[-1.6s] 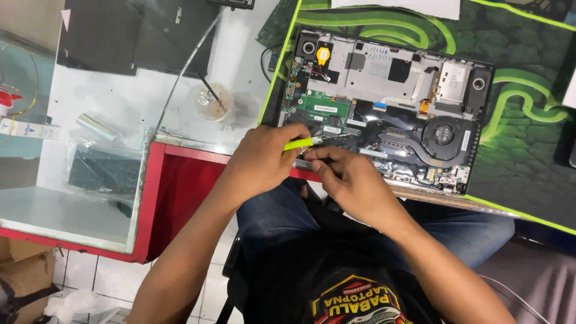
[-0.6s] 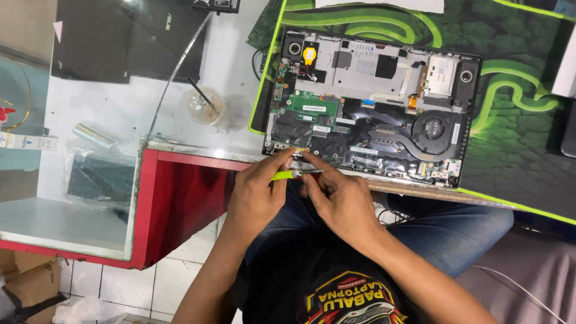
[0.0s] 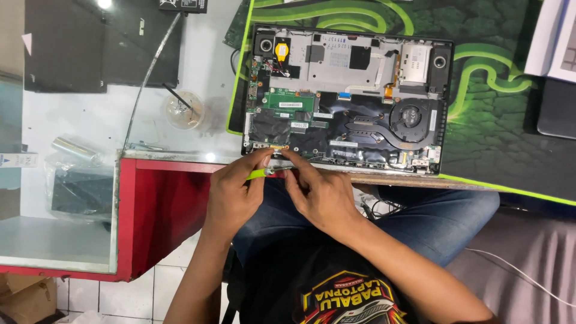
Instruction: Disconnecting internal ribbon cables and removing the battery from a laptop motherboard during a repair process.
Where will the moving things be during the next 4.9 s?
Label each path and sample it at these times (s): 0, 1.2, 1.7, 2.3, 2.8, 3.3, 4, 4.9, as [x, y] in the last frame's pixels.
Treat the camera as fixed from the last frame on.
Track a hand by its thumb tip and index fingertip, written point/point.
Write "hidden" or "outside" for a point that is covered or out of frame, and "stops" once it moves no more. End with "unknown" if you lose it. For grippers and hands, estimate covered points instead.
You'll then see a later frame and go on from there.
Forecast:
green-handled screwdriver: [268, 171] [269, 167] [284, 180] [377, 150] [389, 144] [414, 162] [408, 167] [406, 158]
left hand: [266, 161]/[272, 147] [265, 166]/[268, 153] [291, 180]/[304, 165] [386, 169]/[390, 163] [388, 165]/[386, 158] [386, 162]/[402, 152] [386, 164]/[397, 153] [391, 165]/[378, 153]
right hand: [291, 173]/[284, 154] [289, 178]/[284, 157] [385, 184]/[383, 162] [414, 192]/[405, 161] [405, 192]/[384, 175] [402, 202]/[398, 170] [398, 207]/[400, 169] [384, 208]/[401, 160]

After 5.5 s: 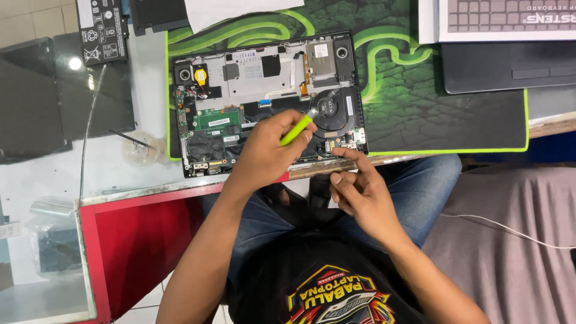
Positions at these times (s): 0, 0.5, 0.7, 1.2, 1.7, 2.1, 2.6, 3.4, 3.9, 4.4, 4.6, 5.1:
green-handled screwdriver: [310, 116] [187, 106] [159, 112] [189, 113] [270, 129] [304, 126] [305, 116] [289, 107] [304, 116] [336, 154] [339, 168] [358, 186]
black cable with silver connector: [330, 146] [323, 140] [322, 140] [328, 141] [328, 142] [327, 139] [328, 139] [324, 161] [321, 159] hidden hidden hidden
left hand: [307, 137]/[312, 135] [209, 115]/[215, 109] [185, 119]/[191, 117] [198, 121]/[205, 119] [276, 144]/[257, 142] [304, 153]/[288, 140] [303, 149]/[287, 135] [279, 134]/[273, 120] [285, 134]/[285, 129] [327, 166]/[336, 145] [333, 178]/[342, 147] [341, 190]/[338, 143]
right hand: [335, 176]/[332, 150] [317, 148]/[325, 148] [319, 147]/[329, 144] [322, 144]/[326, 145] [325, 151]/[334, 146] [320, 150]/[327, 153] [318, 148]/[325, 160] [332, 177]/[323, 168] [326, 176]/[337, 182] [332, 191]/[333, 174] [363, 162]/[357, 154] [352, 163]/[348, 146]

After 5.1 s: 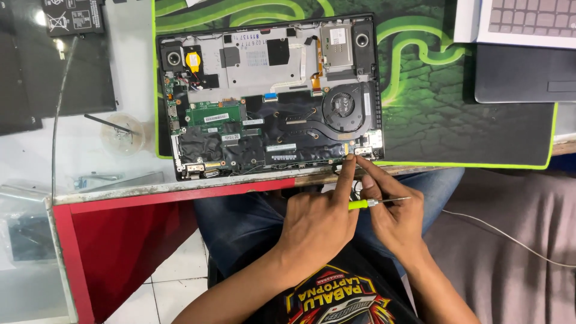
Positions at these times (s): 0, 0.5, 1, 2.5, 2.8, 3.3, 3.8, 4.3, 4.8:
green-handled screwdriver: [369, 203] [361, 212] [356, 211] [362, 200] [358, 218] [353, 224] [351, 226] [357, 229] [351, 221]
left hand: [350, 204]/[351, 155] [352, 216]/[350, 155] [342, 213]/[348, 158] [346, 187]/[351, 157] [341, 211]/[350, 157] [352, 220]/[349, 153] [342, 222]/[348, 161] [345, 225]/[347, 160] [338, 216]/[346, 157]
right hand: [366, 180]/[361, 157] [363, 187]/[358, 156] [359, 193]/[356, 156] [370, 184]/[360, 161] [367, 184]/[358, 160] [360, 188]/[357, 157] [360, 192]/[356, 159] [357, 194]/[355, 161] [354, 196]/[356, 161]

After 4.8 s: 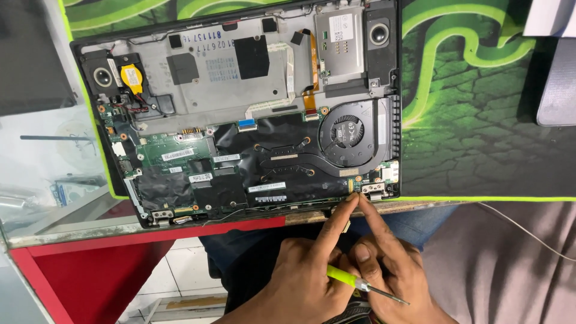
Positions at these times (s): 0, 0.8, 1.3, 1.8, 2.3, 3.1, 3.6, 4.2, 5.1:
green-handled screwdriver: [357, 283] [357, 285] [363, 277] [356, 277] [314, 214] [320, 212] [330, 222] [325, 206] [323, 204]
black cable with silver connector: [346, 226] [347, 226] [348, 223] [348, 224] [347, 208] [347, 208] [353, 215] [344, 205] [344, 205]
left hand: [342, 266]/[353, 196] [342, 272]/[354, 197] [342, 262]/[351, 196] [340, 260]/[354, 196] [312, 217]/[308, 211] [315, 216]/[323, 213] [340, 226]/[329, 220] [325, 208]/[313, 203] [326, 207]/[312, 200]
right hand: [361, 248]/[365, 197] [367, 239]/[365, 194] [371, 238]/[366, 198] [367, 247]/[368, 196] [381, 226]/[370, 198] [396, 221]/[367, 205] [399, 219]/[372, 204] [384, 219]/[365, 198] [387, 222]/[365, 198]

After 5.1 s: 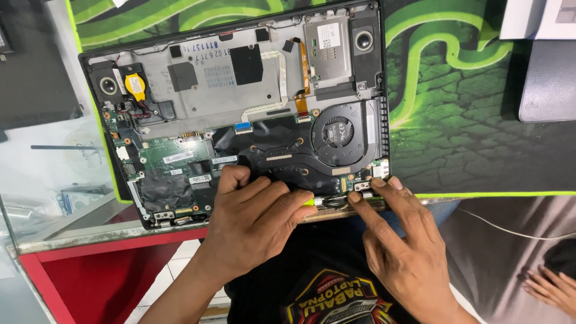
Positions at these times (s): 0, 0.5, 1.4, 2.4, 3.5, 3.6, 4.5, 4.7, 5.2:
green-handled screwdriver: [314, 202] [315, 202] [313, 206] [315, 209] [312, 209] [312, 210] [273, 219] [265, 208] [330, 202]
left hand: [316, 205]/[303, 198] [316, 205]/[304, 197] [312, 208]/[302, 207] [312, 212]/[309, 208] [309, 217]/[306, 206] [309, 219]/[307, 208] [257, 236]/[257, 224] [250, 225]/[248, 212] [327, 211]/[318, 206]
right hand: [378, 220]/[355, 196] [375, 227]/[356, 199] [373, 226]/[359, 198] [370, 224]/[355, 197] [373, 228]/[353, 200] [374, 228]/[354, 200] [374, 233]/[349, 215] [357, 230]/[355, 212] [352, 207]/[359, 204]

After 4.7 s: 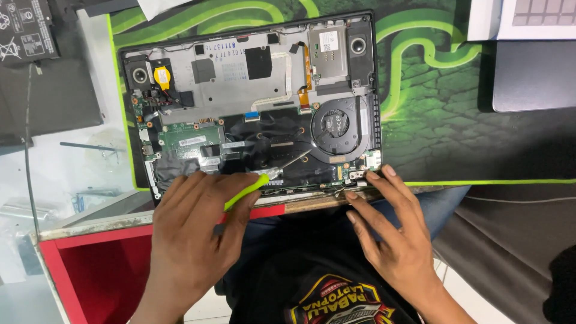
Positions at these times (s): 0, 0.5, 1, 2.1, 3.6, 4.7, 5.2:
green-handled screwdriver: [268, 176] [327, 183] [342, 170] hidden hidden hidden hidden
black cable with silver connector: [337, 193] [341, 185] [350, 183] hidden hidden hidden hidden
left hand: [254, 192]/[253, 178] [324, 191]/[316, 187] [335, 183]/[321, 182] [353, 174]/[346, 188] [390, 176]/[384, 187] [378, 161]/[391, 158] [367, 161]/[371, 157]
right hand: [353, 213]/[350, 194] [348, 188]/[353, 186] [357, 186]/[362, 185] [366, 163]/[402, 186] [367, 145]/[390, 172] [369, 146]/[392, 171] [375, 150]/[391, 170]

